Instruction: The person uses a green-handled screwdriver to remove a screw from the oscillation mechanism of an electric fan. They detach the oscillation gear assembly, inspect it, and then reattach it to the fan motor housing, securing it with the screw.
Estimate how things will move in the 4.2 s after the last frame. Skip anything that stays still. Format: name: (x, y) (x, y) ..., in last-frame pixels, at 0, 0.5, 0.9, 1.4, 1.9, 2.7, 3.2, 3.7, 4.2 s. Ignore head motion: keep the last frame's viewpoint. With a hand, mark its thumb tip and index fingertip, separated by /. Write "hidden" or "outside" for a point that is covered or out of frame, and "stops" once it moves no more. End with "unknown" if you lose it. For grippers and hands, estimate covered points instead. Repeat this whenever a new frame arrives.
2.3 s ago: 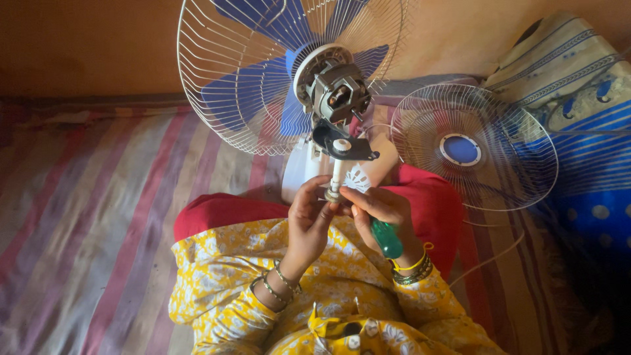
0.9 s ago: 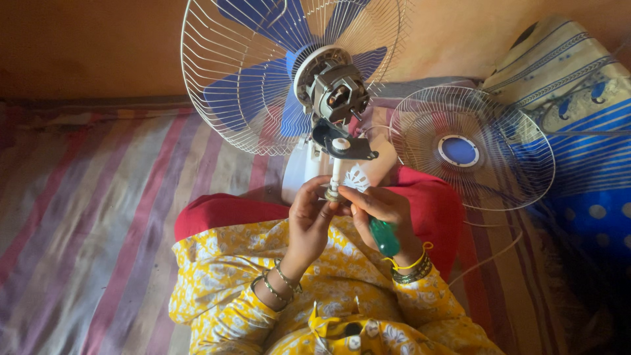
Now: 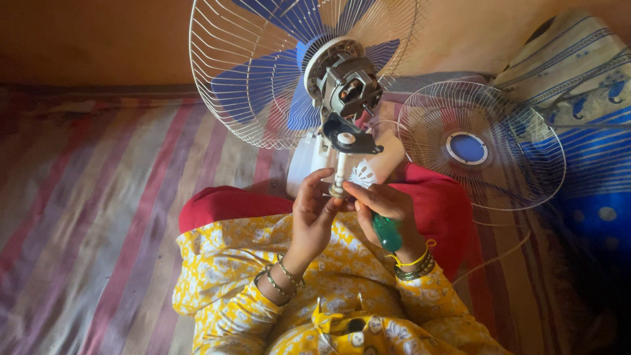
green-handled screwdriver: (382, 224) (381, 224) (380, 224) (389, 212) (396, 180) (441, 209) (405, 164) (440, 172) (428, 180)
white gear shaft with black cover plate: (342, 161) (340, 162) (338, 163) (337, 163) (301, 151) (288, 161) (287, 151) (301, 143) (310, 139)
black gearbox housing: (335, 126) (335, 126) (335, 126) (335, 126) (335, 126) (335, 126) (332, 115) (355, 124) (367, 134)
left hand: (342, 199)/(332, 171) (341, 198)/(335, 174) (337, 197)/(331, 174) (334, 198)/(314, 167) (313, 186)/(294, 167) (310, 181)/(305, 166) (313, 168)/(306, 154) (326, 168)/(317, 150) (336, 161)/(329, 142)
right hand: (361, 198)/(348, 183) (358, 200)/(347, 181) (356, 200)/(344, 182) (358, 190)/(356, 179) (372, 162)/(370, 156) (405, 196)/(421, 186) (378, 169)/(409, 148) (424, 183)/(447, 157) (389, 172)/(425, 148)

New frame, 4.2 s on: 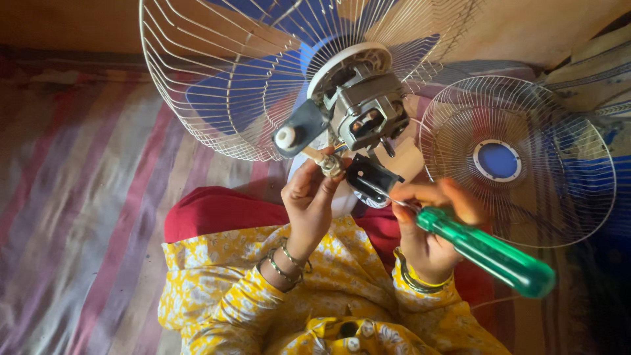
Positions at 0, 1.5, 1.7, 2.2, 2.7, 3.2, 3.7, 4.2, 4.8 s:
green-handled screwdriver: (446, 226) (512, 260) (501, 269) (505, 262) (488, 173) (481, 170) (505, 203) (497, 243) (478, 255)
white gear shaft with black cover plate: (309, 148) (343, 164) (343, 163) (332, 164) (320, 178) (322, 175) (338, 163) (327, 168) (289, 174)
black gearbox housing: (373, 178) (381, 188) stops
left hand: (338, 175)/(331, 152) (342, 197)/(306, 156) (344, 199)/(307, 158) (343, 202)/(310, 162) (339, 204)/(330, 171) (345, 206)/(344, 190) (342, 205)/(324, 164) (336, 205)/(329, 183) (321, 206)/(327, 181)
right hand: (398, 207)/(446, 184) (485, 250)/(507, 228) (467, 257)/(492, 237) (464, 247)/(494, 229) (475, 179)/(467, 165) (465, 168)/(457, 160) (476, 192)/(485, 179) (459, 232)/(485, 210) (432, 236)/(463, 218)

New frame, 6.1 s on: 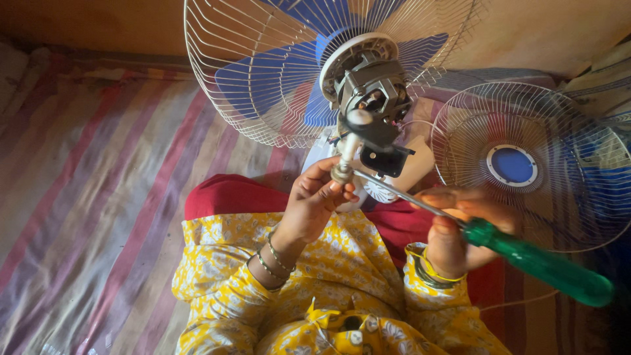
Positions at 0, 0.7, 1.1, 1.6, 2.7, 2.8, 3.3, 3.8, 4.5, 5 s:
green-handled screwdriver: (485, 235) (490, 228) (489, 226) (499, 209) (523, 196) (525, 195) (543, 198) (453, 201) (437, 221) (454, 211)
white gear shaft with black cover plate: (351, 144) (355, 142) (343, 147) (351, 152) (350, 168) (344, 162) (327, 161) (307, 143) (311, 159) (313, 138)
black gearbox housing: (384, 159) (384, 159) (384, 159) (384, 159) (384, 159) (384, 159) (384, 159) (375, 138) (374, 133) (378, 127)
left hand: (337, 182)/(344, 162) (340, 195)/(342, 152) (350, 202)/(351, 158) (357, 202)/(348, 161) (348, 192)/(329, 153) (343, 189)/(321, 150) (338, 182)/(321, 150) (335, 166)/(319, 137) (343, 165)/(324, 132) (349, 155)/(328, 124)
right hand: (441, 219)/(476, 205) (449, 216)/(480, 200) (449, 215)/(480, 198) (460, 204)/(478, 185) (501, 186)/(523, 174) (505, 185)/(522, 173) (531, 179)/(538, 172) (408, 184)/(426, 171) (398, 194)/(417, 186) (417, 184)/(444, 180)

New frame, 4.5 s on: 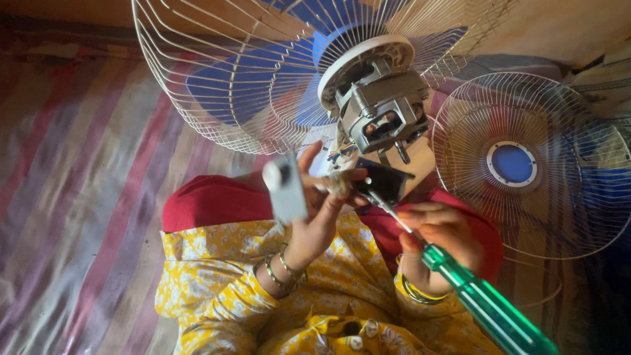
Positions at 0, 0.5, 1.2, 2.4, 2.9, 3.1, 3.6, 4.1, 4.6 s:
green-handled screwdriver: (448, 268) (470, 267) (497, 277) (496, 274) (510, 266) (512, 258) (494, 245) (487, 219) (503, 206)
white gear shaft with black cover plate: (302, 181) (304, 157) (304, 166) (314, 151) (323, 159) (326, 162) (326, 168) (321, 156) (327, 168)
black gearbox housing: (382, 181) (391, 186) (395, 196) (403, 194) (402, 191) (404, 189) (412, 178) (395, 182) (400, 179)
left hand: (339, 192)/(316, 145) (346, 180)/(321, 137) (348, 193)/(331, 144) (360, 193)/(352, 141) (364, 194)/(356, 147) (367, 193)/(359, 150) (364, 194)/(352, 151) (356, 181)/(349, 159) (356, 181)/(343, 163)
right hand: (402, 231)/(425, 224) (427, 228)/(459, 226) (452, 261)/(491, 236) (455, 258)/(485, 226) (455, 231)/(499, 214) (455, 232)/(500, 213) (441, 213)/(476, 202) (432, 200)/(458, 181) (451, 188)/(479, 169)

